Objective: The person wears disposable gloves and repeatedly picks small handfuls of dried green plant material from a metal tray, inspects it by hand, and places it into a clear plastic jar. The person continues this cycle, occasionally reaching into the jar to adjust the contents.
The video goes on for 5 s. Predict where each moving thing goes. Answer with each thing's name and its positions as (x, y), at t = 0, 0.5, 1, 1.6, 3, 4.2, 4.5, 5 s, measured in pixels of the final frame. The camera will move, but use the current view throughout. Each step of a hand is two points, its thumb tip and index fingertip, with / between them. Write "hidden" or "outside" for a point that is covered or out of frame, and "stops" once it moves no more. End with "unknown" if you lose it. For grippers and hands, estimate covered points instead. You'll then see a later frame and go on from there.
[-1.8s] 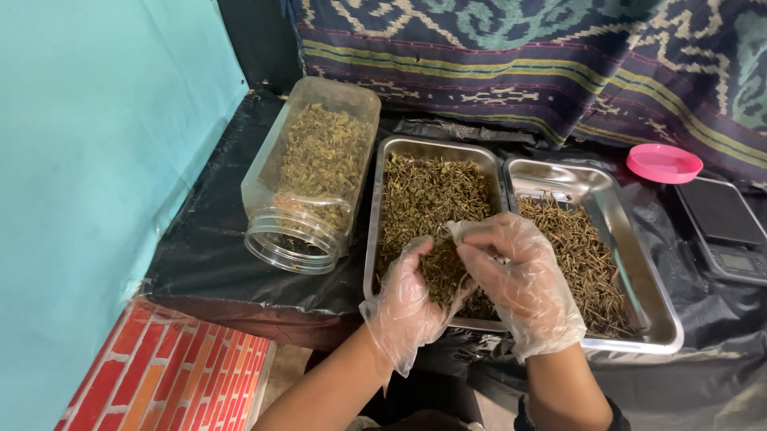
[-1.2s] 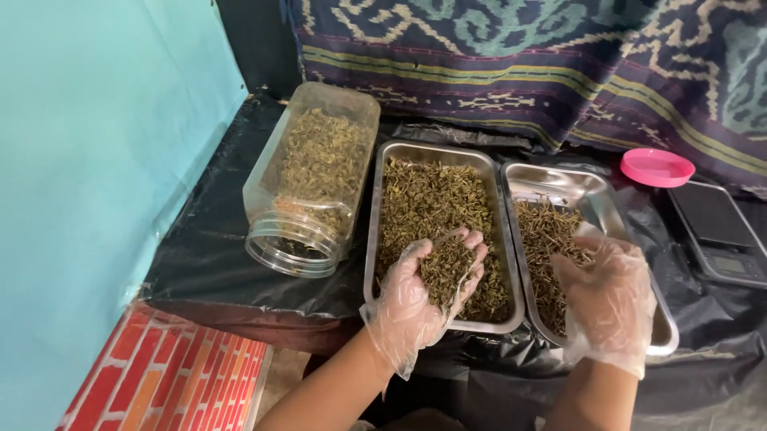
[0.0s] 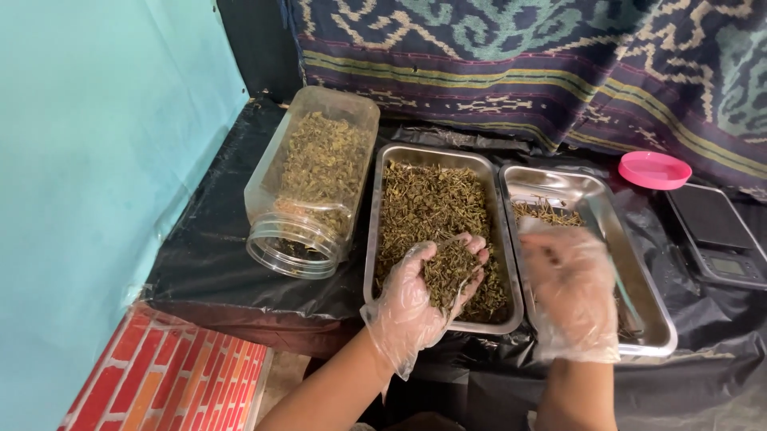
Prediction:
left hand: (435, 243)/(465, 238) (433, 245)/(450, 256) (439, 244)/(466, 235) (441, 245)/(459, 253) (435, 246)/(457, 244) (434, 246)/(431, 247) (434, 244)/(459, 239) (433, 242)/(466, 241)
right hand: (529, 248)/(524, 235) (455, 243)/(445, 236) (530, 241)/(531, 224) (456, 247)/(442, 248) (464, 256)/(450, 240) (454, 298)/(446, 284) (451, 298)/(450, 282) (470, 289)/(465, 280)

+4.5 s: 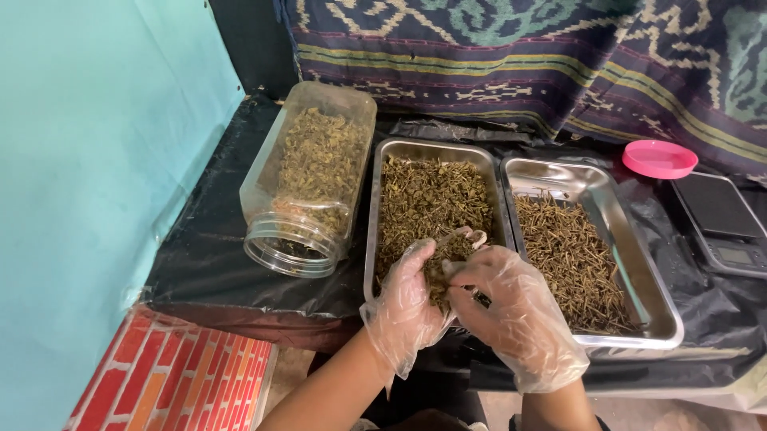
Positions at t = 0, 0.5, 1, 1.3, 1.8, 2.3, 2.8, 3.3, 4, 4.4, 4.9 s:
handful of dried green leaves: (442, 268) (443, 269) (438, 272) (439, 272) (440, 274) (449, 268) (441, 272) (436, 283) (439, 275) (434, 278) (441, 274)
left hand: (434, 240)/(460, 235) (433, 239)/(467, 237) (431, 240)/(452, 239) (435, 242)/(442, 239) (436, 239)/(463, 235) (435, 239)/(472, 236) (435, 239)/(451, 247) (430, 238)/(455, 236) (431, 240)/(439, 242) (432, 240)/(463, 236) (432, 238)/(461, 236)
right hand: (452, 295)/(451, 279) (471, 286)/(466, 277) (462, 276)/(459, 260) (457, 274)/(461, 258) (463, 277)/(463, 269) (533, 251)/(530, 237) (439, 263)/(440, 282) (453, 265)/(437, 253) (461, 273)/(456, 261) (453, 275)/(449, 262) (460, 264)/(457, 253)

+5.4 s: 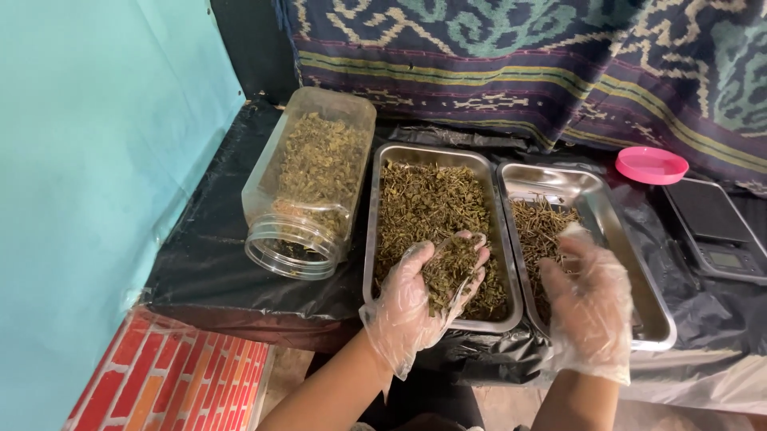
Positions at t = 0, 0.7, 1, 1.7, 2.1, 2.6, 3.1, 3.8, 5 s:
handful of dried green leaves: (447, 271) (449, 278) (442, 290) (441, 287) (450, 276) (447, 272) (437, 285) (447, 277) (442, 279)
left hand: (433, 242)/(467, 238) (443, 244)/(469, 238) (432, 239)/(462, 240) (418, 235)/(464, 237) (431, 239)/(472, 233) (429, 239)/(468, 229) (431, 243)/(471, 236) (427, 240)/(464, 232) (429, 230)/(460, 239)
right hand: (542, 266)/(557, 241) (464, 269)/(452, 249) (451, 256)/(423, 241) (450, 263)/(437, 259) (514, 257)/(512, 232) (501, 278)/(505, 250) (450, 271)/(429, 261) (485, 267)/(477, 260) (464, 262)/(450, 260)

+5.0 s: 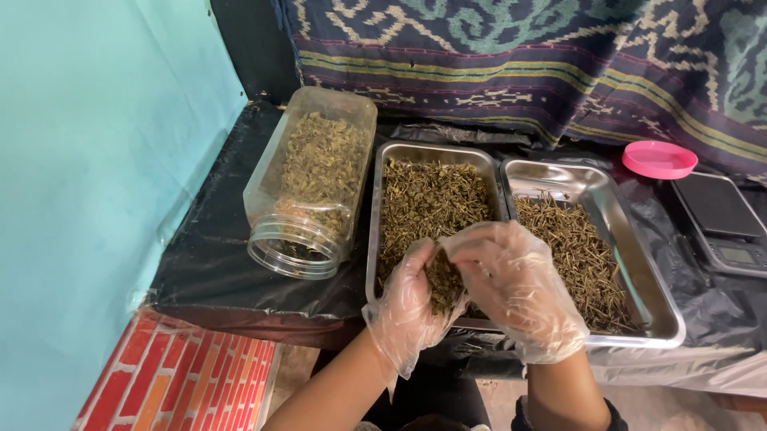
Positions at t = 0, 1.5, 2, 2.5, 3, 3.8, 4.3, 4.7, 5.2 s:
left hand: (429, 229)/(461, 238) (431, 236)/(469, 230) (430, 238)/(470, 229) (430, 238)/(462, 231) (426, 238)/(451, 224) (434, 234)/(438, 240) (432, 241)/(448, 239) (431, 239)/(460, 236) (435, 240)/(464, 241)
right hand: (464, 261)/(450, 259) (483, 286)/(475, 258) (471, 274)/(468, 268) (588, 258)/(595, 307) (445, 327)/(450, 277) (463, 281)/(449, 236) (455, 281)/(434, 246) (490, 266)/(472, 247) (468, 265)/(463, 252)

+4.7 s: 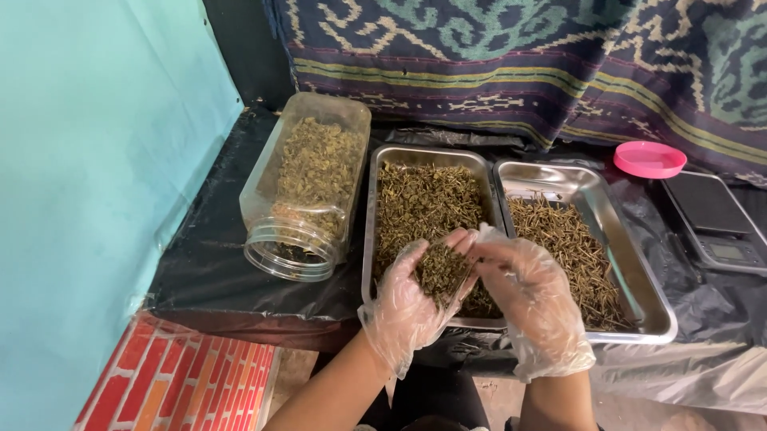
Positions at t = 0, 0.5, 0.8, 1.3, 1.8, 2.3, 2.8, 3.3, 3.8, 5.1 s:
left hand: (425, 241)/(453, 238) (428, 242)/(456, 242) (424, 243)/(456, 236) (422, 242)/(460, 233) (422, 243)/(463, 233) (421, 241)/(458, 234) (424, 241)/(455, 227) (422, 245)/(447, 237) (421, 239)/(442, 235) (415, 242)/(437, 230)
right hand: (480, 265)/(463, 247) (460, 265)/(455, 252) (461, 257)/(451, 251) (521, 256)/(513, 249) (557, 275)/(559, 259) (453, 271)/(429, 248) (428, 296)/(408, 268) (452, 258)/(440, 249) (460, 246)/(446, 235) (455, 279)/(458, 255)

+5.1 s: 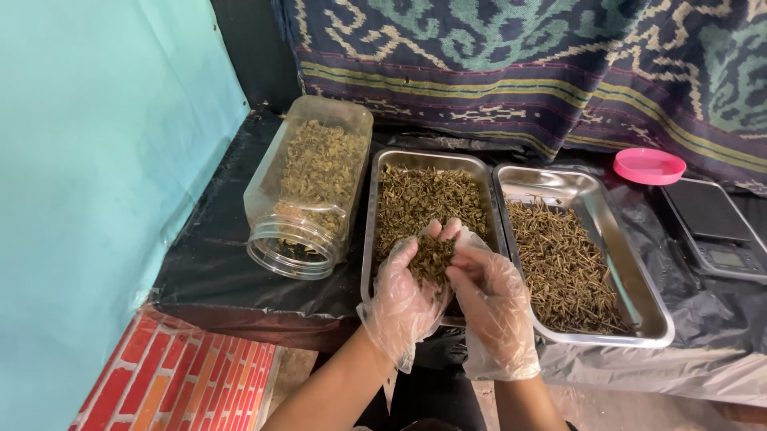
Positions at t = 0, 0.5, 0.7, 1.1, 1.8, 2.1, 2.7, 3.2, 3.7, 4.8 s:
handful of dried green leaves: (433, 257) (429, 261) (438, 260) (436, 262) (430, 260) (425, 257) (422, 280) hidden hidden hidden
left hand: (413, 241)/(435, 229) (416, 241)/(443, 225) (419, 244)/(440, 233) (419, 239)/(443, 232) (418, 238)/(444, 230) (403, 231)/(430, 224) (408, 221)/(398, 254) (291, 266)/(279, 293) (301, 171)/(305, 186) (310, 183)/(301, 177)
right hand: (451, 277)/(454, 253) (449, 266)/(438, 253) (456, 252)/(449, 244) (525, 250)/(516, 240) (453, 258)/(445, 238) (470, 270)/(458, 280) (459, 278)/(469, 306) (458, 279)/(461, 291) (458, 278)/(463, 299) (457, 280)/(459, 285)

